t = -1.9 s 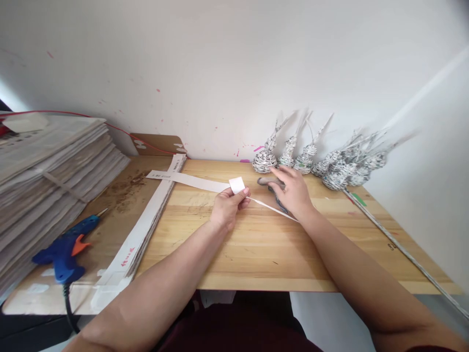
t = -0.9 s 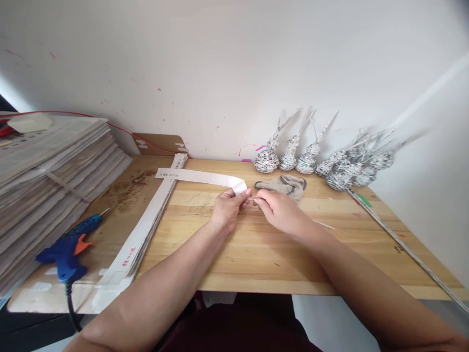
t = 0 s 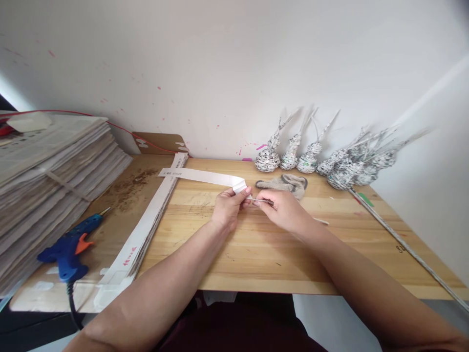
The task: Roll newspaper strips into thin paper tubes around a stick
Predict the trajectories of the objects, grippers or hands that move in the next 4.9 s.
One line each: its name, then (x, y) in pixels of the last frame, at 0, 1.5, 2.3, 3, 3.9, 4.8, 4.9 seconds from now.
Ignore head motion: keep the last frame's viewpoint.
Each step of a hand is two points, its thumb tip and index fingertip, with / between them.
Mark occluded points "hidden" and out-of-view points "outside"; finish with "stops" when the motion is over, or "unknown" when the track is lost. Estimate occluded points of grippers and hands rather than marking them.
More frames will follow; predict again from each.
white newspaper strip partly rolled into a thin tube: (239, 186) (244, 187) (242, 186) (243, 186) (243, 186) (249, 188) (248, 187)

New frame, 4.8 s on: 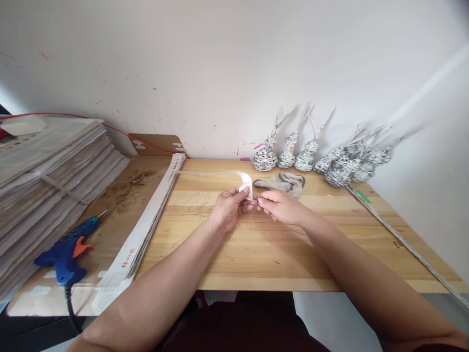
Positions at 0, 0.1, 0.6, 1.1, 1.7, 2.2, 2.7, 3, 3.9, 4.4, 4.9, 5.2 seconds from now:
right hand: (258, 199)/(260, 210) (258, 199)/(261, 210) (258, 200)/(259, 209) (256, 199)/(259, 210) (255, 200)/(255, 204) (255, 198)/(252, 201) (257, 197)/(253, 201) (255, 197)/(255, 201) (255, 197)/(256, 205) (254, 196)/(255, 211) (277, 181)/(277, 184) (275, 179)/(273, 178)

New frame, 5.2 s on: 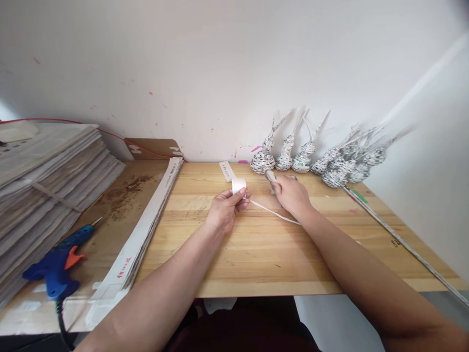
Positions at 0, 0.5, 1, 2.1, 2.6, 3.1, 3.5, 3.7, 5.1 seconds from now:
white newspaper strip partly rolled into a thin tube: (240, 187) (237, 186) (237, 187) (237, 189) (237, 189) (245, 199) stops
right hand: (273, 182)/(271, 180) (252, 203)/(248, 195) (253, 201)/(255, 203) (255, 200)/(258, 207) (254, 200)/(257, 205) (252, 201)/(255, 204) (253, 202)/(256, 203) (253, 198)/(259, 208) (255, 201)/(257, 208)

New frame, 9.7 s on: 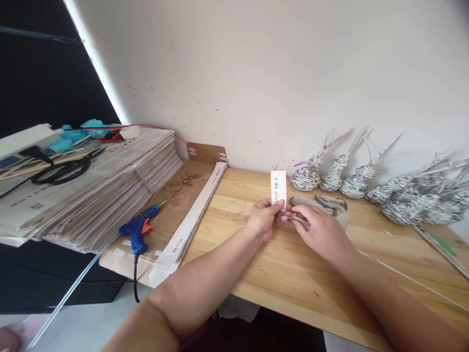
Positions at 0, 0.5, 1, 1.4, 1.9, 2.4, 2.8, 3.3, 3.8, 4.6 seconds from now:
white newspaper strip partly rolled into a thin tube: (292, 217) (293, 214) (292, 214) (292, 215) (293, 215) (294, 217) (292, 213) (290, 211) (274, 200) (269, 202)
left hand: (285, 200)/(286, 203) (285, 200)/(284, 202) (286, 200)/(285, 202) (286, 200)/(285, 202) (285, 200)/(283, 201) (287, 201)/(285, 201) (287, 201)/(285, 201) (285, 198)/(282, 199) (264, 191)/(264, 191) (263, 191)/(262, 191)
right hand: (295, 217)/(291, 215) (295, 217)/(296, 223) (295, 217)/(294, 219) (295, 218)/(294, 223) (296, 216)/(298, 224) (297, 215)/(298, 225) (296, 216)/(296, 223) (293, 212)/(292, 219) (275, 199)/(272, 204) (271, 203)/(269, 205)

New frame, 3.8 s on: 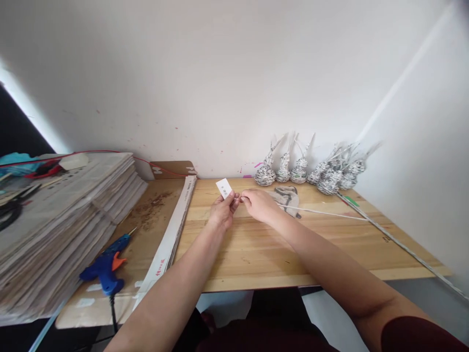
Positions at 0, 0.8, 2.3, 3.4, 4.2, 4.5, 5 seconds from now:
left hand: (233, 193)/(233, 193) (232, 194)/(231, 194) (235, 194)/(234, 192) (239, 197)/(238, 195) (242, 201)/(239, 199) (242, 201)/(239, 199) (237, 197)/(238, 198)

